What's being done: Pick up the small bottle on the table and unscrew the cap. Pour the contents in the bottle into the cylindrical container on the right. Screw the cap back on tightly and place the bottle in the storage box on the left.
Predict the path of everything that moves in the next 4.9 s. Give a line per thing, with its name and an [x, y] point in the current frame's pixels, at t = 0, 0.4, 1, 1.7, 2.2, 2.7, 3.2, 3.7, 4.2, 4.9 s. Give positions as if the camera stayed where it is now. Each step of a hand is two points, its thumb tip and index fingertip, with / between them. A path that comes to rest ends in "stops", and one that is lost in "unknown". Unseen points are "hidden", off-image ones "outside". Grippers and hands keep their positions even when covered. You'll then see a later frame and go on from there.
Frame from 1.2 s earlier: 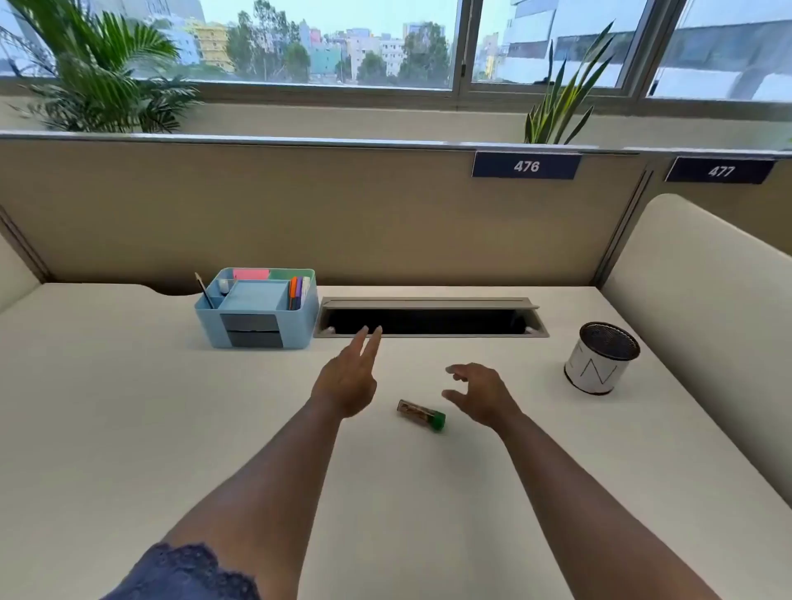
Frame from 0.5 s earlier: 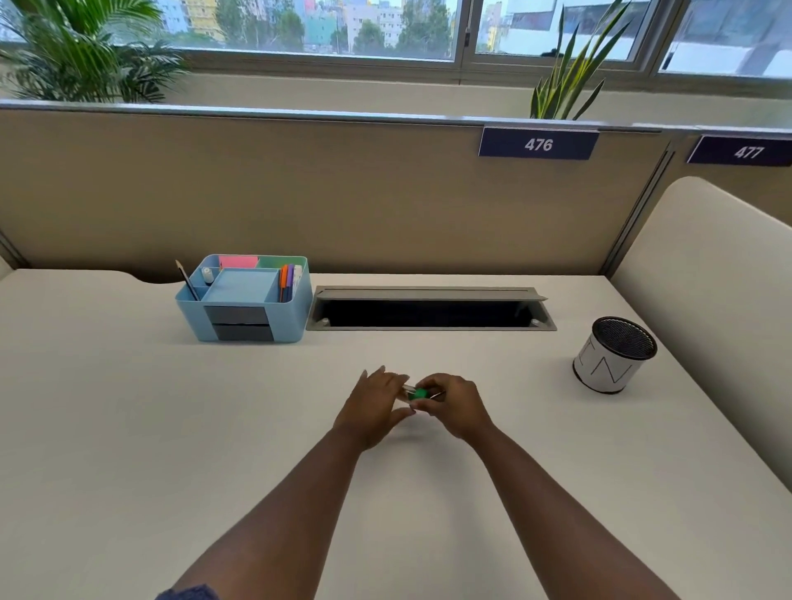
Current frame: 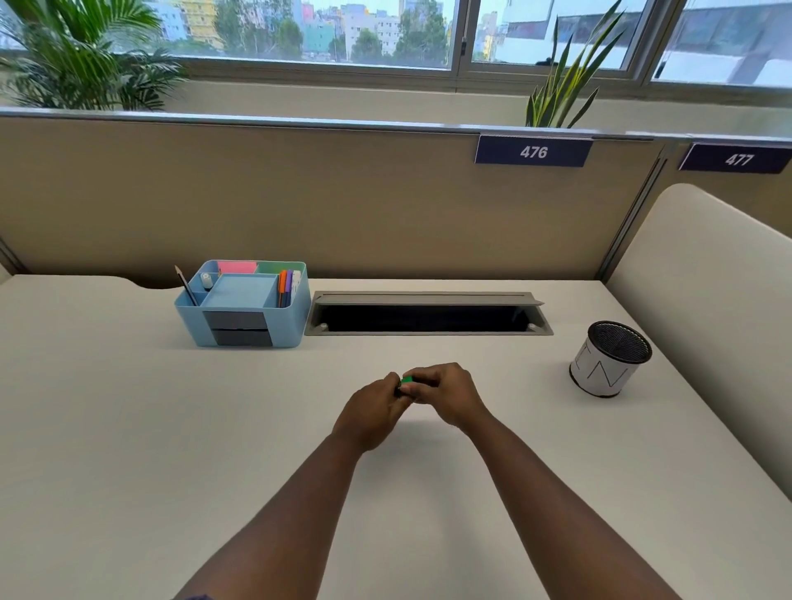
small clear bottle: [395, 388] [387, 380] [418, 383] [557, 348] [654, 339] [660, 340] [648, 333] [517, 323] [434, 336] [426, 358]
green bottle cap: [407, 381] [433, 394] [452, 423] [452, 423] [452, 423] [452, 423] [452, 423] [452, 423] [446, 428] [452, 328]
left hand: [411, 390]/[399, 399] [392, 389]/[389, 386] [429, 384]/[423, 368] [560, 350]/[544, 329] [588, 387]/[610, 346] [589, 386]/[614, 346] [568, 378]/[570, 332] [518, 325]/[512, 325] [443, 332]/[430, 323] [440, 364]/[437, 348]
right hand: [404, 386]/[402, 381] [429, 408]/[426, 391] [454, 407]/[460, 387] [564, 370]/[558, 357] [662, 350]/[668, 341] [663, 348]/[661, 329] [667, 341]/[673, 328] [536, 337]/[529, 335] [445, 445]/[431, 416] [452, 331]/[454, 319]

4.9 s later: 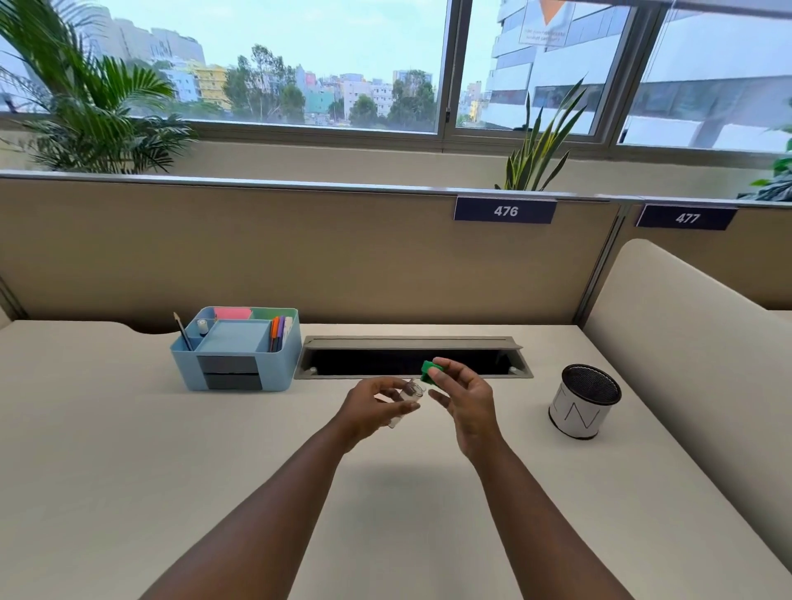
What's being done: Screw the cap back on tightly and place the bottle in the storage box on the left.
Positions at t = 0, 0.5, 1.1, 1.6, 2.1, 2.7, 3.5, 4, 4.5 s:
small clear bottle: [406, 400] [389, 386] [396, 392] [390, 406] [401, 395] [357, 392] [299, 387] [243, 343] [181, 342]
green bottle cap: [429, 371] [406, 369] [410, 386] [410, 392] [415, 389] [372, 388] [321, 376] [264, 335] [189, 335]
left hand: [420, 405]/[416, 390] [398, 393]/[398, 379] [399, 409]/[401, 384] [400, 408]/[407, 412] [405, 409]/[412, 402] [368, 406]/[368, 390] [229, 385]/[216, 368] [171, 385]/[169, 343] [170, 380]/[171, 348]
right hand: [430, 374]/[432, 363] [409, 378]/[412, 360] [407, 388]/[412, 381] [414, 403]/[413, 386] [415, 394]/[414, 387] [377, 389]/[369, 375] [320, 378]/[318, 366] [259, 339]/[261, 325] [189, 341]/[183, 326]

